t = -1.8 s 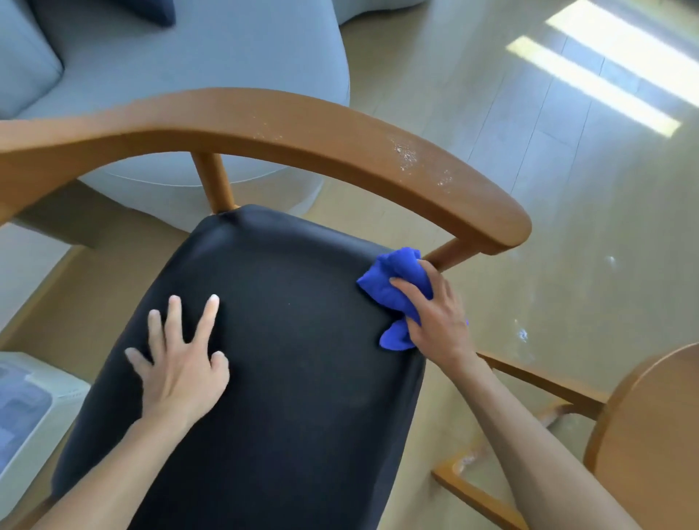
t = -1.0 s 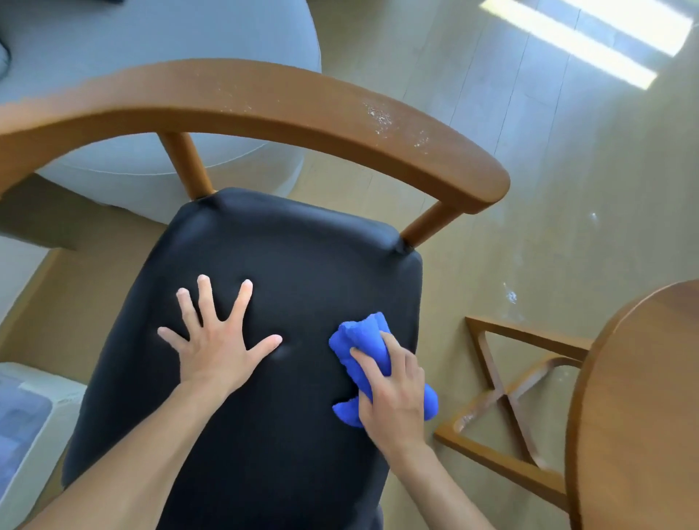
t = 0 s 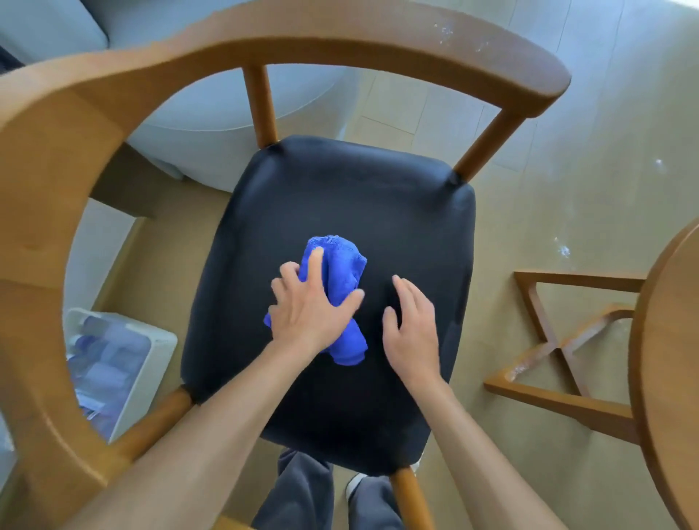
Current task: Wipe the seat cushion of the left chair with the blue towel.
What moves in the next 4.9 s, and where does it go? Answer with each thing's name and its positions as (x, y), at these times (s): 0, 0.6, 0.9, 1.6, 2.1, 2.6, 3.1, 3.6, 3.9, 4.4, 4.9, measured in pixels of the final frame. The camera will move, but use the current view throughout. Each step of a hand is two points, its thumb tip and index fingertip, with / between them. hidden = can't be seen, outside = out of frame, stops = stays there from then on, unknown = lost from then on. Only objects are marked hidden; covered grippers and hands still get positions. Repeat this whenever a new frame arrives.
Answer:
blue towel: (331, 290) (196, 348) (230, 373) (265, 406) (333, 421) (409, 392) (390, 322) (389, 296) (361, 259) (350, 310) (352, 328)
left hand: (355, 287)/(313, 248) (194, 355)/(163, 333) (252, 385)/(212, 359) (276, 402)/(233, 405) (355, 412)/(311, 434) (431, 382)/(387, 385) (383, 327)/(371, 300) (362, 305)/(339, 253) (293, 270)/(307, 229) (316, 355)/(313, 344) (309, 422)/(301, 395)
right hand: (390, 309)/(392, 276) (385, 330)/(386, 294) (385, 333)/(386, 290) (402, 339)/(387, 294) (399, 339)/(386, 295) (422, 347)/(402, 318) (392, 327)/(409, 305) (421, 301)/(411, 256) (382, 292)/(358, 257) (381, 376)/(364, 328) (391, 401)/(396, 387)

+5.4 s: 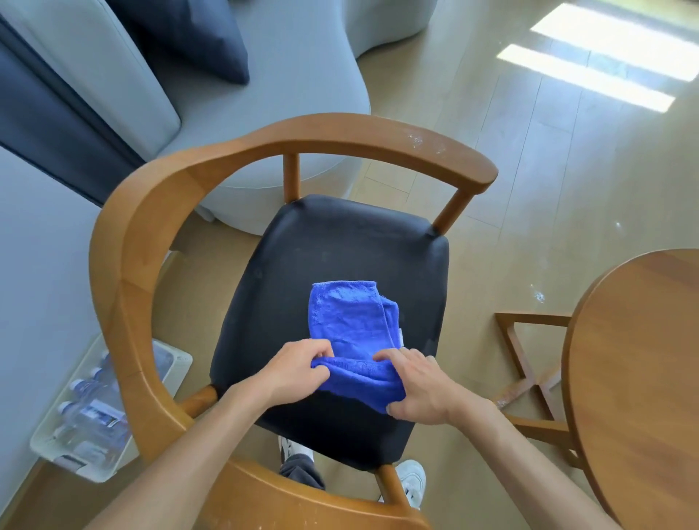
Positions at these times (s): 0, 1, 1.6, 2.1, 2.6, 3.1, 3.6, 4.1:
blue towel: (355, 341) (506, 69) (537, 197) hidden (660, 34) hidden hidden hidden
left hand: (318, 368)/(322, 373) outside unknown
right hand: (389, 401)/(378, 366) outside unknown

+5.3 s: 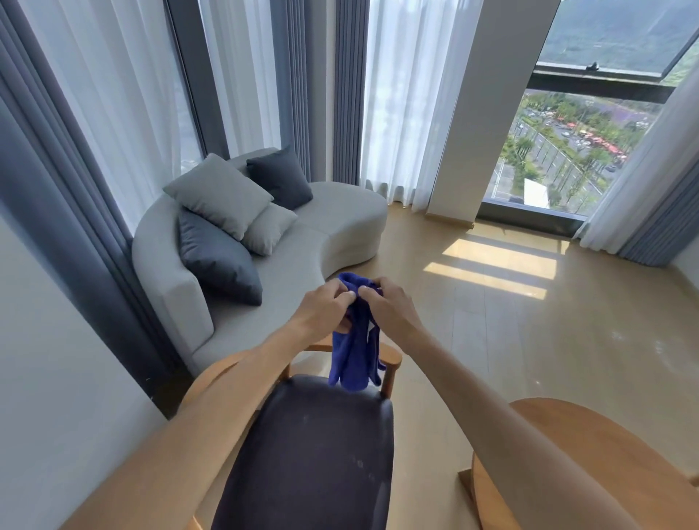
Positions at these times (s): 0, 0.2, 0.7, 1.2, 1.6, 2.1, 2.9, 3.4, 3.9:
blue towel: (356, 333) (363, 328) (354, 338) (336, 356) (338, 404) (342, 424) (325, 430) (263, 447) (356, 400)
left hand: (349, 292)/(353, 301) (334, 307)/(360, 304) (336, 355)/(344, 326) (318, 354)/(342, 339) (309, 385)/(319, 359) (284, 462)/(280, 442) (270, 458)/(268, 448) (243, 473)/(241, 471) (297, 458)/(286, 429)
right hand: (362, 289)/(360, 289) (356, 307)/(369, 287) (382, 323)/(376, 299) (335, 377)/(331, 334) (348, 415)/(341, 388) (353, 445)/(346, 420) (315, 438)/(317, 419) (268, 463)/(248, 454) (360, 406)/(347, 393)

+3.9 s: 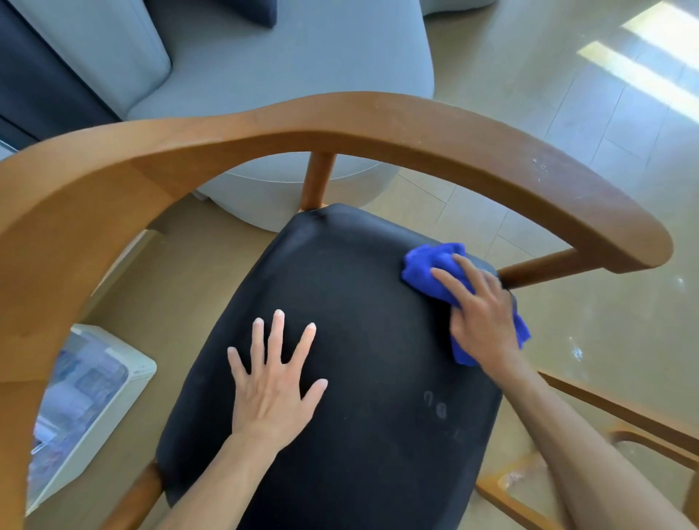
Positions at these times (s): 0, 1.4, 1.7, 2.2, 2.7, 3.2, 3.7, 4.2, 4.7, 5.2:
blue towel: (459, 293) (487, 347) outside (501, 331) (375, 488) (448, 398) (490, 317) (399, 470) (479, 314) outside
left hand: (322, 375)/(305, 320) (299, 371)/(300, 327) stops
right hand: (463, 307)/(443, 273) (497, 381)/(486, 340) outside (519, 353)/(500, 312) (395, 518)/(361, 489) (476, 420)/(440, 394) (497, 347)/(487, 302) (423, 469)/(387, 467) (487, 345)/(477, 302) outside

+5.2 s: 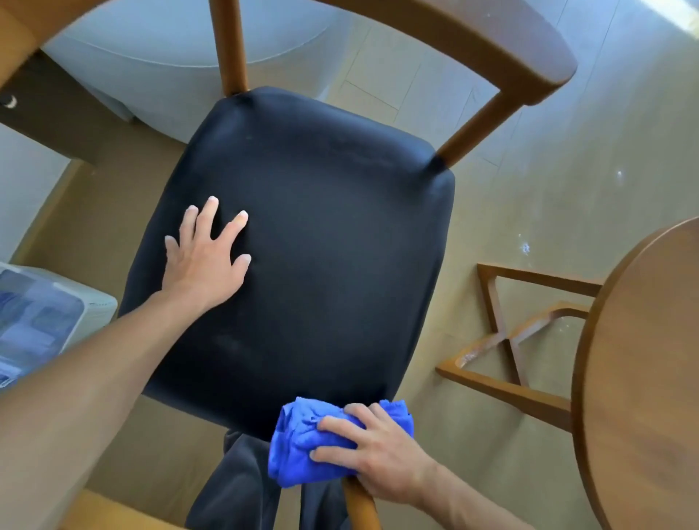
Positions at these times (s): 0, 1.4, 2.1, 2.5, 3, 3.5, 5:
blue towel: (331, 439) (380, 405) (313, 250) (323, 255) (303, 190) (357, 133) (127, 297)
left hand: (243, 253)/(238, 212) (243, 254)/(240, 212) (242, 252)/(235, 210) (343, 244)/(287, 226) (324, 216)/(322, 163) (366, 150)/(373, 103) (128, 279)/(93, 265)
right hand: (356, 460)/(320, 459) (418, 420)/(400, 406) (296, 269)/(315, 226) (382, 241)/(385, 212) (374, 242)/(384, 212) (373, 242)/(387, 207) (373, 241)/(389, 209)

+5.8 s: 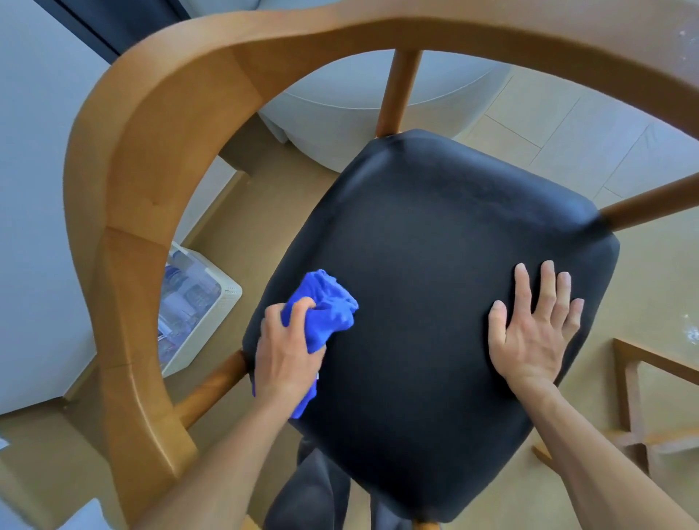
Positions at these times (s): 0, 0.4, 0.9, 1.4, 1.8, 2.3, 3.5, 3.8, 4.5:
blue towel: (309, 330) (287, 380) (451, 499) (396, 381) (495, 343) (471, 327) (587, 261) (585, 259) (577, 246)
left hand: (321, 338)/(308, 303) (294, 368)/(258, 366) (456, 485)/(416, 498) (403, 374)/(375, 356) (512, 355)/(489, 294) (389, 316)/(376, 261) (386, 330)/(374, 265) (384, 329)/(373, 265) (374, 337)/(360, 268)
right hand: (503, 302)/(528, 268) (504, 303)/(527, 268) (500, 305)/(525, 268) (538, 337)/(525, 322) (529, 352)/(545, 319) (460, 365)/(441, 309) (606, 273)/(588, 245) (586, 278)/(595, 240) (579, 253)/(596, 218)

